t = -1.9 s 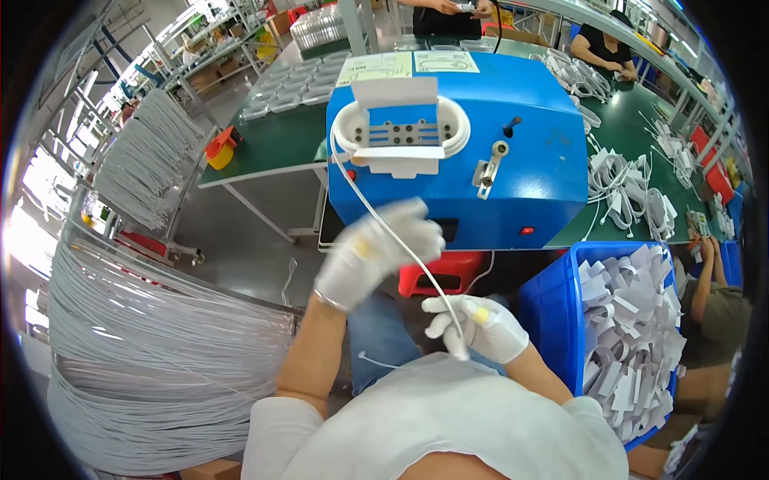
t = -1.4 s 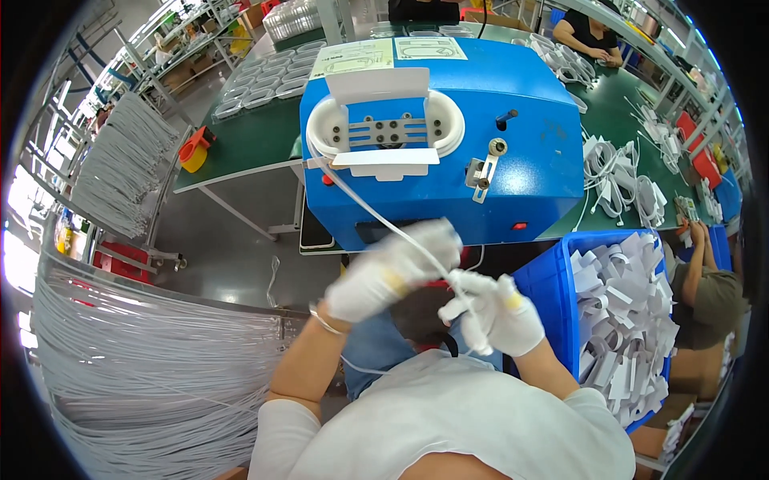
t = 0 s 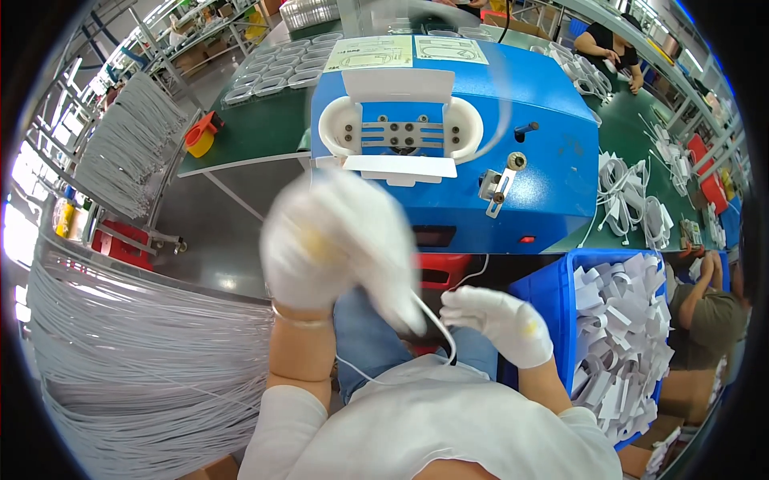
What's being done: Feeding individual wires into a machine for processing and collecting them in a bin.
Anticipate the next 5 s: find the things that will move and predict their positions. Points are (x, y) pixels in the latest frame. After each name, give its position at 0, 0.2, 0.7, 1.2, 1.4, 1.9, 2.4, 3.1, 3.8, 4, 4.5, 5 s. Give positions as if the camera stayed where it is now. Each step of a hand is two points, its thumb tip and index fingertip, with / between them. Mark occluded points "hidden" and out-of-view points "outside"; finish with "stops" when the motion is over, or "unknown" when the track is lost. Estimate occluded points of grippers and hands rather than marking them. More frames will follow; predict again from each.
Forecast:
white cable: (435, 322) (527, 356) (518, 326) (482, 349) (439, 309) (465, 302) (417, 316) (472, 336) (505, 328) (505, 324) (505, 315) (517, 327)
left hand: (330, 241)/(356, 272) (487, 368)/(486, 363) (300, 140)/(336, 150) (334, 153)/(325, 151) (283, 144)/(293, 144) (303, 147)/(318, 107) (320, 157)/(324, 119) (392, 240)/(389, 208) (313, 166)/(322, 173) (317, 172)/(326, 177) (337, 143)/(337, 150) (341, 153)/(336, 161)
right hand: (537, 304)/(464, 288) (591, 258)/(524, 258) (606, 220)/(575, 240) (517, 220)/(475, 223) (483, 301)/(461, 318) (530, 179)/(491, 180) (462, 213)/(430, 227) (492, 289)/(487, 290) (599, 239)/(591, 251) (608, 253)/(606, 267) (608, 233)/(605, 238) (652, 213)/(649, 228)

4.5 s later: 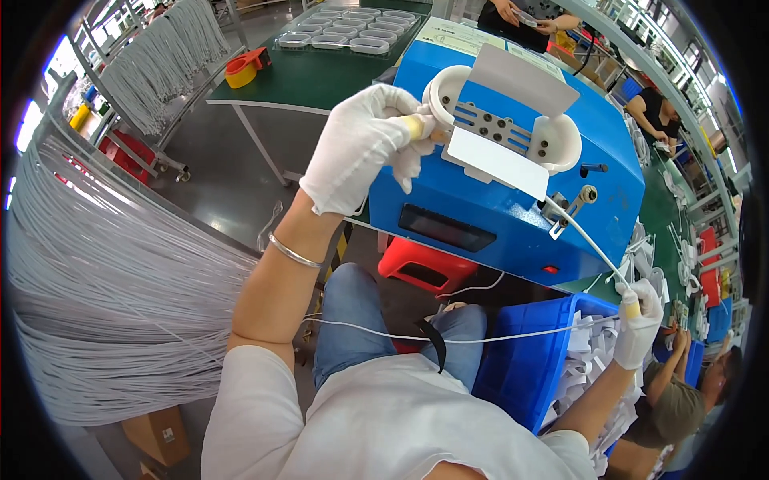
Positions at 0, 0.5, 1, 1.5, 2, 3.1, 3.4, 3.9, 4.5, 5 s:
white cable: (529, 335) (532, 350) (539, 366) (581, 307) (567, 327) (554, 335) (547, 330) (547, 328) (617, 232) (563, 178)
left hand: (427, 110)/(423, 117) (427, 122)/(416, 129) (419, 99)/(423, 120) (403, 314)/(403, 296) (297, 343)/(298, 341) (435, 339)/(439, 334) (426, 342)/(433, 336) (439, 349)/(444, 346) (451, 361)/(453, 358) (432, 347)/(438, 338)
right hand: (627, 287)/(621, 290) (665, 281)/(658, 294) (655, 304)/(647, 316) (689, 228)/(681, 230) (687, 228)/(678, 230) (668, 227)/(664, 230) (669, 211)/(666, 216) (665, 289)/(657, 295) (642, 282)/(635, 291) (615, 257)/(610, 270)

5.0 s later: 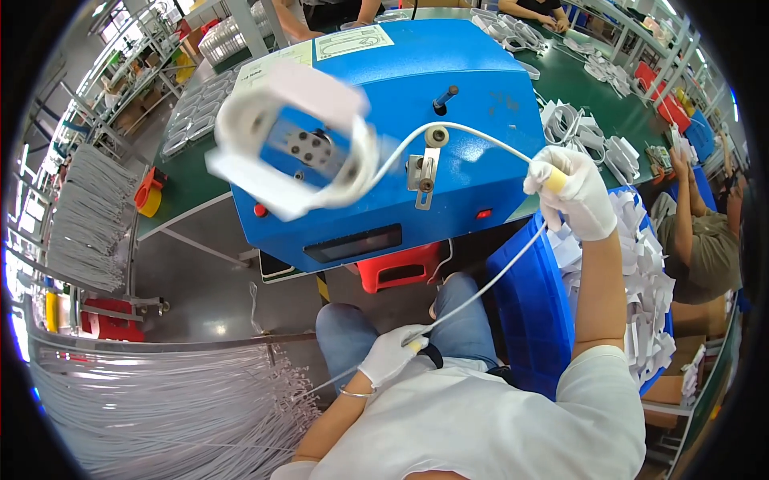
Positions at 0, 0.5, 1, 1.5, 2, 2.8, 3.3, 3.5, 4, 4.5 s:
white cable: (439, 124) (372, 181) (384, 137) (330, 133) (342, 126) (356, 120) (362, 118) (366, 114) (366, 114) (352, 116)
white paper cable sleeve: (292, 140) (292, 140) (292, 140) (292, 140) (292, 140) (292, 140) (292, 140) (292, 140) (292, 140) (318, 136)
left hand: (424, 343)/(427, 330) (448, 334)/(456, 320) (260, 142)/(278, 113) (237, 108)/(253, 93) (248, 124)/(255, 101) (276, 135)/(276, 105) (276, 121)/(267, 98) (273, 118)/(267, 98) (267, 111)/(262, 103) (222, 178)/(224, 142)
right hand: (532, 167)/(535, 183) (529, 159)/(518, 176) (463, 65)/(471, 64) (325, 31)/(305, 21) (342, 98)/(328, 87) (304, 99)/(294, 90) (310, 89)/(293, 84) (312, 89)/(298, 87) (282, 97)/(308, 95) (303, 92)/(305, 93)

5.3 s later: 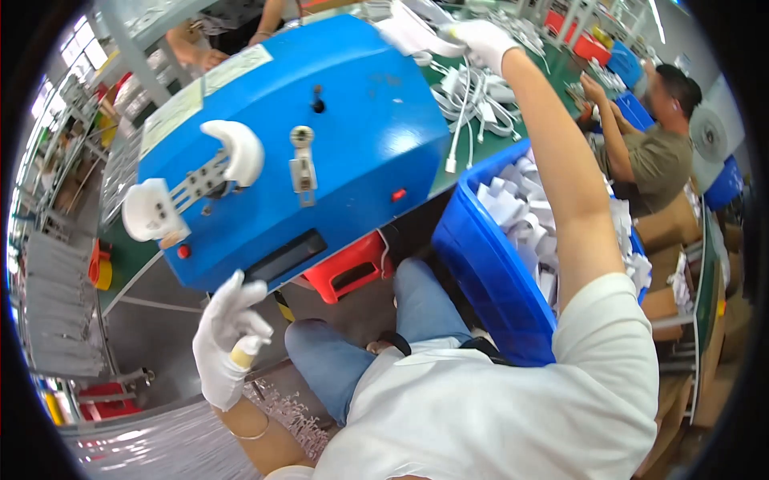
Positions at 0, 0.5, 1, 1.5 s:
white cable: (427, 26) (415, 51) stops
white paper cable sleeve: (415, 29) (416, 56) stops
left hand: (260, 339)/(230, 263) (267, 313)/(255, 282) (244, 340)/(238, 314) (237, 328)/(240, 291)
right hand: (441, 31)/(442, 42) (518, 143)/(518, 142) (549, 180)/(553, 181) (562, 112)/(558, 104)

